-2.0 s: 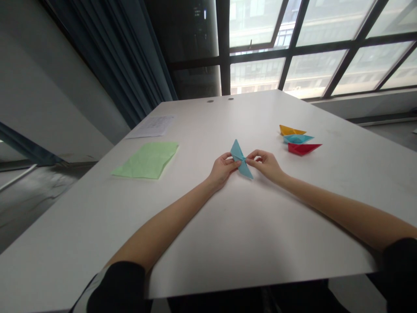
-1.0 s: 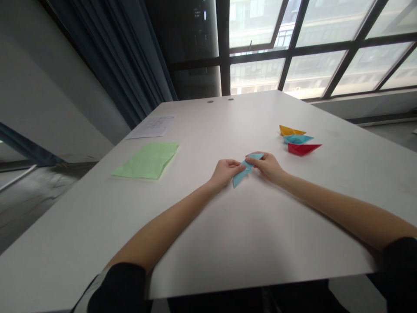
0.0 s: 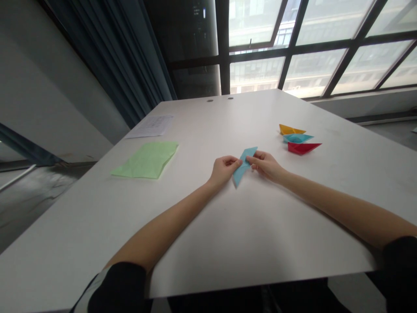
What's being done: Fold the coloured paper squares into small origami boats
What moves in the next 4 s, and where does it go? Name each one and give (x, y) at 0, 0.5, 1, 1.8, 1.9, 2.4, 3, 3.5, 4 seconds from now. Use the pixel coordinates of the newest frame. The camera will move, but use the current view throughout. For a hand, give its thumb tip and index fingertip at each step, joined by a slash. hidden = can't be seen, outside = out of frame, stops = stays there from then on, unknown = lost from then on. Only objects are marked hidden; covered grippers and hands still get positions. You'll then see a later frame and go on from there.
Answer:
light blue origami boat: (245, 165) (245, 162) (246, 168) (245, 172) (245, 172) (243, 170) (313, 110) (318, 128) (317, 125)
left hand: (244, 161)/(241, 165) (239, 156)/(234, 150) (240, 168)/(241, 166) (243, 174)/(243, 167) (244, 174)/(242, 167) (227, 161)/(225, 155) (229, 164)/(223, 155) stops
right hand: (246, 158)/(246, 159) (249, 162)/(251, 163) (251, 170)/(249, 169) (249, 169)/(247, 168) (248, 168)/(247, 168) (247, 168)/(246, 167) (313, 114)/(318, 114) (318, 130)/(321, 129) (284, 125)/(283, 124)

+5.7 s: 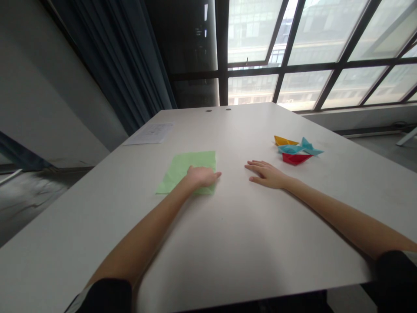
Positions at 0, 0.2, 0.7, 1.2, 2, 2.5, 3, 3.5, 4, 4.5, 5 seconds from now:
light green paper square: hidden (210, 174) (236, 175) (235, 170) (237, 171) (238, 170) (238, 178) (237, 178) (238, 182) (240, 180) (237, 179)
right hand: (251, 180)/(245, 167) (251, 179)/(242, 169) (252, 176)/(249, 170) (256, 174)/(250, 165) (256, 170)/(255, 160) (258, 168)/(259, 152) (265, 169)/(255, 168) (257, 168)/(253, 171) (247, 180)/(242, 179) (247, 180)/(240, 171) (247, 186)/(242, 169)

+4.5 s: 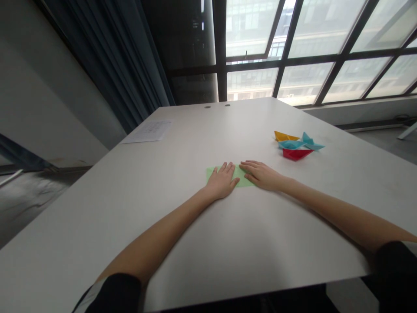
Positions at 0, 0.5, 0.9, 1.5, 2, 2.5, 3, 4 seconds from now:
light green paper square: (239, 177) (236, 176) (232, 176) (238, 181) (245, 186) (236, 180) (236, 179) (237, 176)
left hand: (239, 178)/(235, 166) (236, 184)/(226, 165) (220, 188)/(213, 164) (221, 196)/(217, 164) unknown
right hand: (245, 176)/(238, 167) (246, 183)/(240, 165) (248, 183)/(242, 164) (246, 170)/(243, 168) (245, 176)/(241, 170) (248, 197)/(238, 179) (249, 196)/(238, 179) (245, 187)/(241, 180)

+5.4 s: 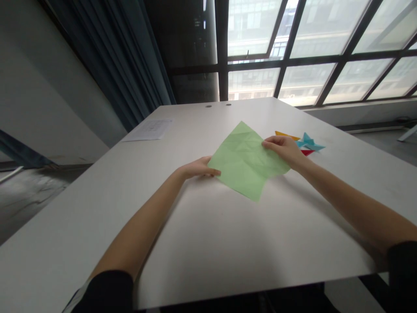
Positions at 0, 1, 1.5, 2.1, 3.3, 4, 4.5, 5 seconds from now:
light green paper square: (246, 160) (238, 169) (239, 169) (239, 176) (237, 175) (236, 175) (235, 176) (242, 173)
left hand: (220, 175)/(222, 168) (217, 166)/(213, 162) (212, 169)/(213, 168) (216, 168)/(219, 169) (230, 188)/(223, 163) (225, 189)/(221, 164) (216, 189)/(220, 164) (218, 178)/(219, 157)
right hand: (262, 144)/(261, 147) (258, 167)/(265, 167) (261, 166)/(259, 165) (261, 165)/(253, 167) (250, 182)/(244, 164) (251, 188)/(242, 174) (251, 179)/(249, 181) (259, 151)/(257, 157)

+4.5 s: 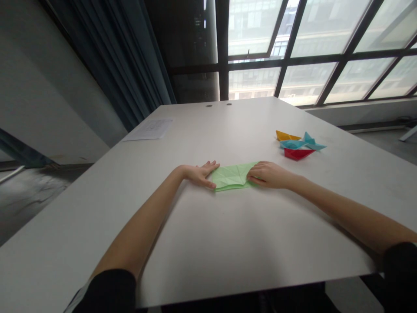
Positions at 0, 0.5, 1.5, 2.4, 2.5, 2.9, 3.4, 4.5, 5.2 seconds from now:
left hand: (215, 189)/(219, 165) (218, 179)/(219, 158) (213, 171)/(214, 163) (203, 165)/(210, 168) (204, 165)/(210, 168) (232, 172)/(233, 167) (239, 180)/(228, 165) (230, 186)/(217, 164) (224, 170)/(214, 163)
right hand: (250, 180)/(248, 182) (259, 152)/(257, 157) (256, 168)/(256, 157) (266, 167)/(254, 170) (267, 166)/(255, 170) (251, 173)/(243, 169) (246, 183)/(241, 166) (256, 190)/(246, 177) (253, 168)/(250, 170)

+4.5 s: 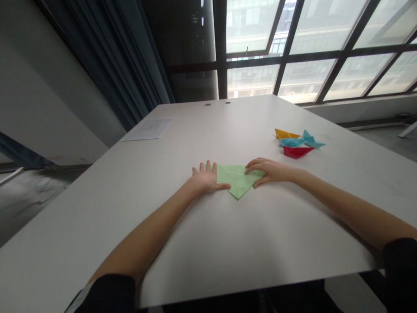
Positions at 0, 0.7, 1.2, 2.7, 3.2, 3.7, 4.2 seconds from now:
light green paper square: (235, 178) (236, 176) (242, 168) (238, 170) (242, 173) stops
left hand: (230, 185)/(216, 163) (223, 168)/(213, 162) (220, 163)/(205, 152) (213, 170)/(218, 156) (208, 171)/(215, 170) (210, 164)/(216, 165) (240, 178)/(233, 164)
right hand: (255, 188)/(245, 175) (252, 166)/(250, 168) (257, 151)/(258, 153) (257, 163)/(255, 153) (262, 159)/(259, 159) (259, 162)/(251, 163) (247, 177)/(241, 163)

